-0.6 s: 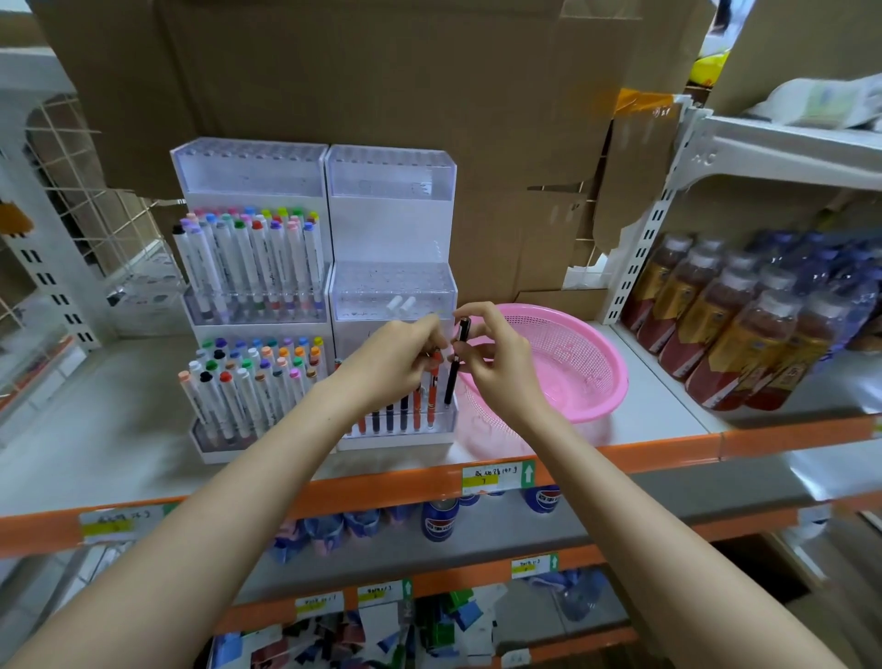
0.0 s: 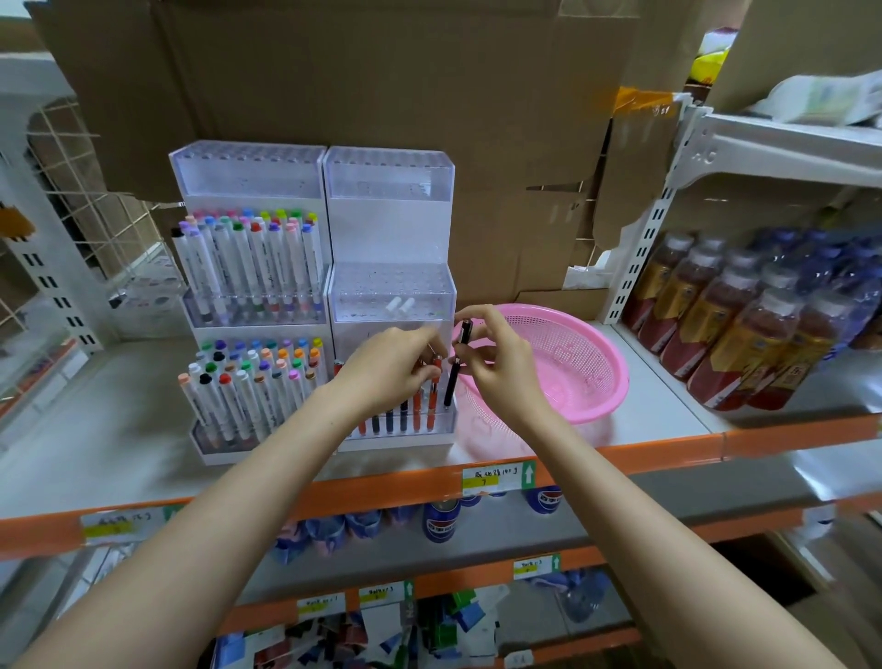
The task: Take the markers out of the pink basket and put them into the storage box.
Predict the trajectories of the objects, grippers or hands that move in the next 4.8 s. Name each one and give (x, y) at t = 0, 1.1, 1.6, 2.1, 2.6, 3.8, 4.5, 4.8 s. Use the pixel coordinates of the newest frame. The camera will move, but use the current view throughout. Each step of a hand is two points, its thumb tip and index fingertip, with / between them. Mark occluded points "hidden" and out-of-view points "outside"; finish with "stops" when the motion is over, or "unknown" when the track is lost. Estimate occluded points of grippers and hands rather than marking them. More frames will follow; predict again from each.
black marker pen: (456, 363) (450, 375) (446, 391) (446, 394) (445, 395) (443, 387) stops
left hand: (437, 367)/(444, 354) (437, 365)/(427, 354) (430, 368)/(420, 347) (427, 370)/(416, 352) (418, 368)/(412, 348) (389, 362)/(387, 350) (304, 386)/(292, 351) (245, 386)/(247, 344)
right hand: (460, 347)/(456, 320) (455, 355)/(445, 335) (451, 374)/(446, 361) (454, 375)/(447, 366) (448, 373)/(449, 370) (419, 370)/(420, 361) (375, 369)/(367, 333) (318, 369)/(305, 331)

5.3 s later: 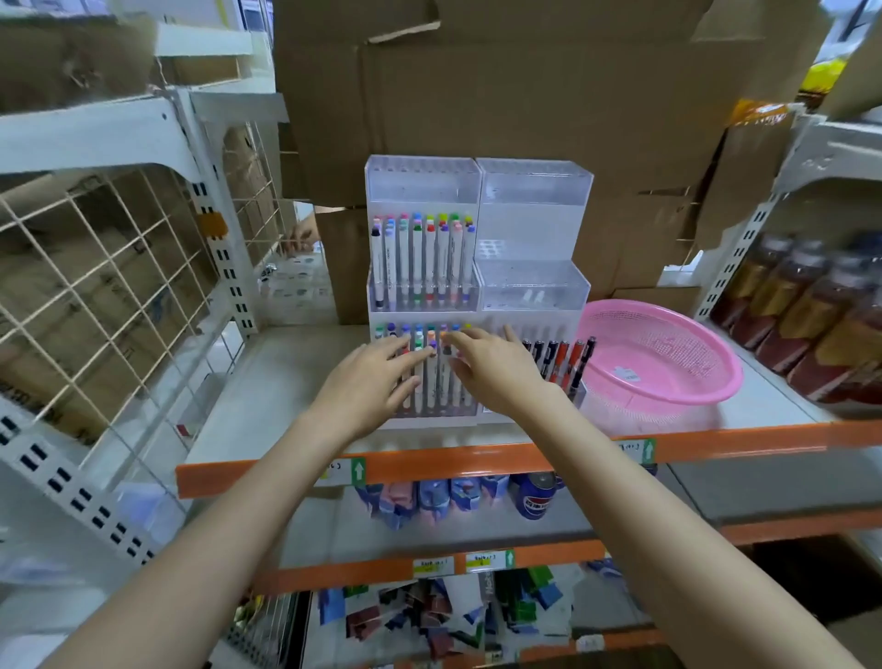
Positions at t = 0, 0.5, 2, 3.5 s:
left hand: (420, 373)/(432, 339) (406, 346)/(415, 333) (413, 235)/(415, 205) (416, 251)/(410, 205)
right hand: (452, 353)/(445, 333) (436, 344)/(429, 335) (439, 243)/(437, 205) (444, 260)/(450, 206)

